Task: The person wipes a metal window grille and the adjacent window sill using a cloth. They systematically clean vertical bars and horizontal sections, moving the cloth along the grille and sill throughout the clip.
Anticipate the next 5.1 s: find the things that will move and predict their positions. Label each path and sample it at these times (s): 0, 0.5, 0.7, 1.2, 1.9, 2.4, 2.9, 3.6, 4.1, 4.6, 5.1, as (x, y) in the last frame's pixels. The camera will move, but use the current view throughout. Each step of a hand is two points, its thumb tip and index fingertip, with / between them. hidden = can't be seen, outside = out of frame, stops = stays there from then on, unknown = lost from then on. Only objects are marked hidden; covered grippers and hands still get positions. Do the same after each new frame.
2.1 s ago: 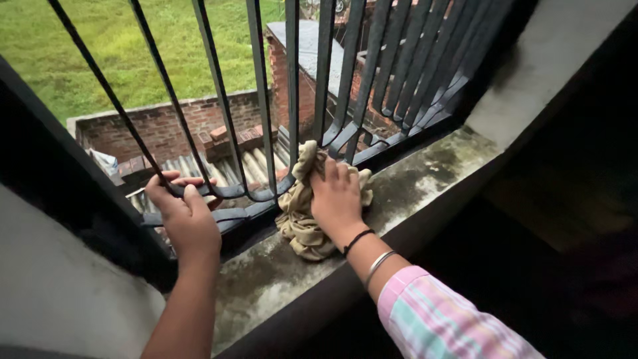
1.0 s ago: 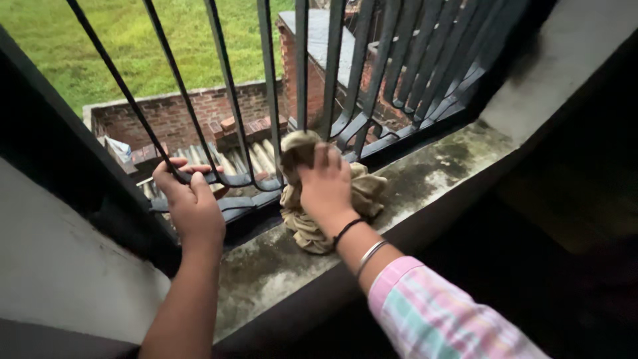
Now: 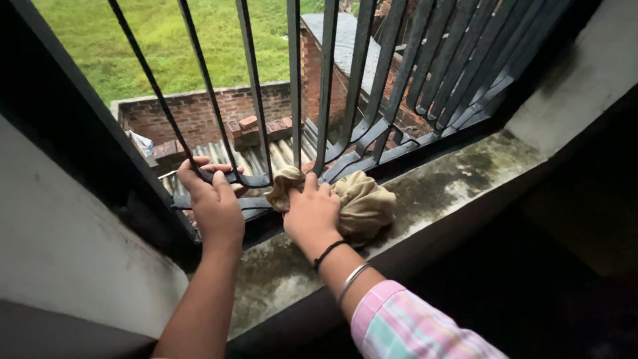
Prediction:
beige cloth: (351, 206) (329, 204) (357, 198) (338, 197) (328, 206) (341, 204) (335, 195) (338, 211) (365, 173) (345, 200) (391, 122)
left hand: (221, 173)/(207, 160) (222, 176)/(208, 162) (218, 173)/(203, 159) (230, 189)/(236, 190) (295, 176)/(249, 139) (276, 166)/(239, 137) (279, 172)/(239, 138) (279, 181)/(236, 140) (285, 179)/(240, 145) (277, 179)/(227, 143) (296, 62)/(234, 30)
right hand: (289, 212)/(296, 199) (316, 198)/(326, 179) (313, 212)/(315, 197) (347, 148)/(353, 105) (327, 182)/(324, 153) (366, 165)/(373, 137) (351, 129)/(349, 97) (365, 203)/(357, 170) (425, 46)/outside (389, 136)/(381, 114) outside

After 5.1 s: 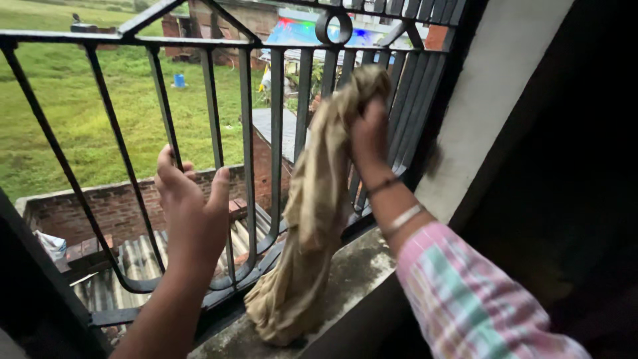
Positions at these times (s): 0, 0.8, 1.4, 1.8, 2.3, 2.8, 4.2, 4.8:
beige cloth: (313, 219) (297, 261) (314, 231) (307, 205) (293, 264) (312, 207) (325, 280) (302, 270)
left hand: (223, 179)/(169, 156) (216, 189)/(165, 171) (217, 193)/(164, 178) (220, 190)/(166, 170) (215, 189)/(164, 170) (219, 198)/(166, 178) (207, 192)/(152, 168) (205, 199)/(155, 171)
right hand: (347, 94)/(353, 84) (316, 184)/(307, 186) (327, 119)/(314, 119) (324, 92)/(332, 79) (313, 206)/(312, 196) (326, 72)/(322, 71) (375, 225)/(369, 221) (302, 236)/(306, 210)

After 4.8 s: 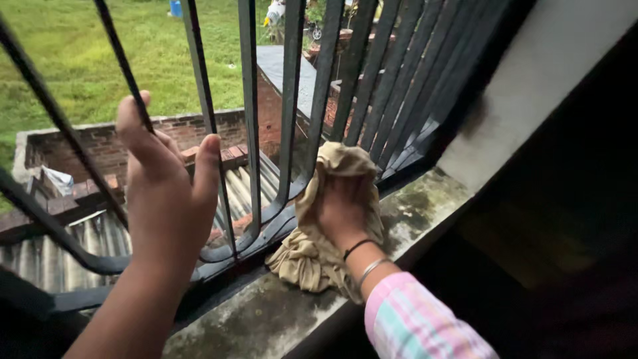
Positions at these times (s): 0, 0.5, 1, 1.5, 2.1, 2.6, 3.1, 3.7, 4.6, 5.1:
beige cloth: (319, 227) (313, 237) (308, 229) (323, 237) (310, 241) (325, 251) (309, 250) (303, 248) (307, 248) (330, 244)
left hand: (209, 142)/(142, 100) (191, 165)/(115, 131) (205, 216)/(146, 189) (205, 225)/(140, 188) (215, 224)/(156, 185) (212, 226)/(151, 187) (210, 224)/(149, 185) (208, 228)/(146, 190) (211, 228)/(147, 189) (214, 224)/(153, 185)
right hand: (319, 191)/(324, 161) (262, 268)/(259, 259) (280, 196)/(303, 163) (254, 231)/(257, 219) (288, 192)/(310, 161) (264, 237)/(267, 225) (273, 224)/(299, 189) (290, 212)/(308, 175) (294, 243)/(297, 207) (255, 249)/(276, 215)

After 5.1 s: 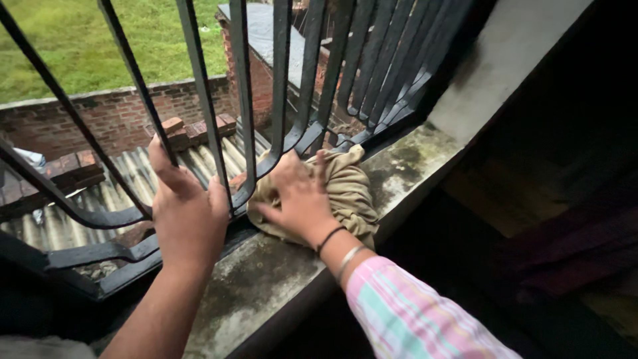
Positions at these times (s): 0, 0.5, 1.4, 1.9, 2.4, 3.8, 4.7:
left hand: (213, 183)/(146, 144) (217, 179)/(151, 142) (220, 179)/(161, 141) (221, 171)/(161, 128) (221, 174)/(168, 133) (300, 194)/(273, 140) (272, 117)/(266, 113)
right hand: (255, 208)/(273, 173) (259, 232)/(250, 221) (312, 194)/(317, 166) (312, 177)/(309, 148) (306, 206)/(289, 191) (306, 203)/(285, 182) (294, 189)/(292, 161)

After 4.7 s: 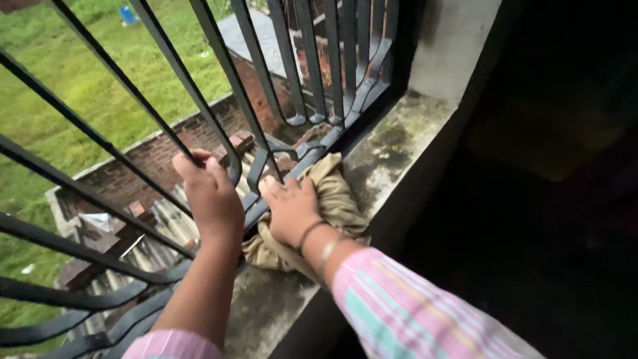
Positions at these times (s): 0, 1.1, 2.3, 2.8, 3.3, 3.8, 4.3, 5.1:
beige cloth: (317, 211) (304, 218) (305, 227) (302, 228) (308, 233) (309, 224) (376, 101) (421, 153)
left hand: (209, 156)/(203, 153) (207, 164)/(197, 157) (202, 174)/(192, 170) (202, 173)/(191, 168) (199, 175)/(187, 170) (239, 193)/(187, 187) (329, 5)/(335, 19) (290, 117)/(280, 96)
right hand: (273, 211)/(264, 182) (291, 194)/(282, 173) (268, 182)/(275, 173) (278, 183)/(276, 171) (265, 176)/(268, 173) (305, 187)/(296, 184) outside (410, 64)/(381, 75)

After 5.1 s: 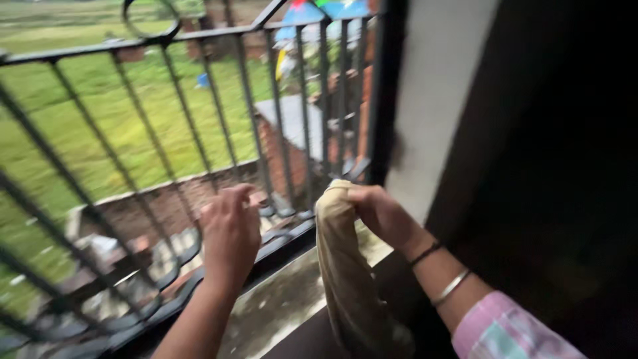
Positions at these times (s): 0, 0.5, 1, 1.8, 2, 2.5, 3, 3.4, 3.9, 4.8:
beige cloth: (349, 269) (288, 301) (295, 292) (294, 292) (297, 292) (296, 311) (301, 305) (298, 304) (296, 306) (293, 300)
left hand: (254, 211)/(250, 194) (162, 217)/(151, 209) (162, 217)/(172, 221) (152, 221)/(158, 217) (153, 216)/(159, 221) (154, 215)/(159, 222) (158, 218)/(164, 221) (153, 215)/(159, 223) (150, 216)/(159, 226) (155, 217)/(161, 225)
right hand: (353, 195)/(331, 197) (256, 268)/(253, 240) (240, 267)/(249, 248) (235, 262)/(242, 255) (243, 274)/(247, 258) (268, 286)/(264, 271) (271, 282)/(270, 252) (263, 276)/(268, 251) (272, 275)/(271, 252) (271, 256)/(275, 232)

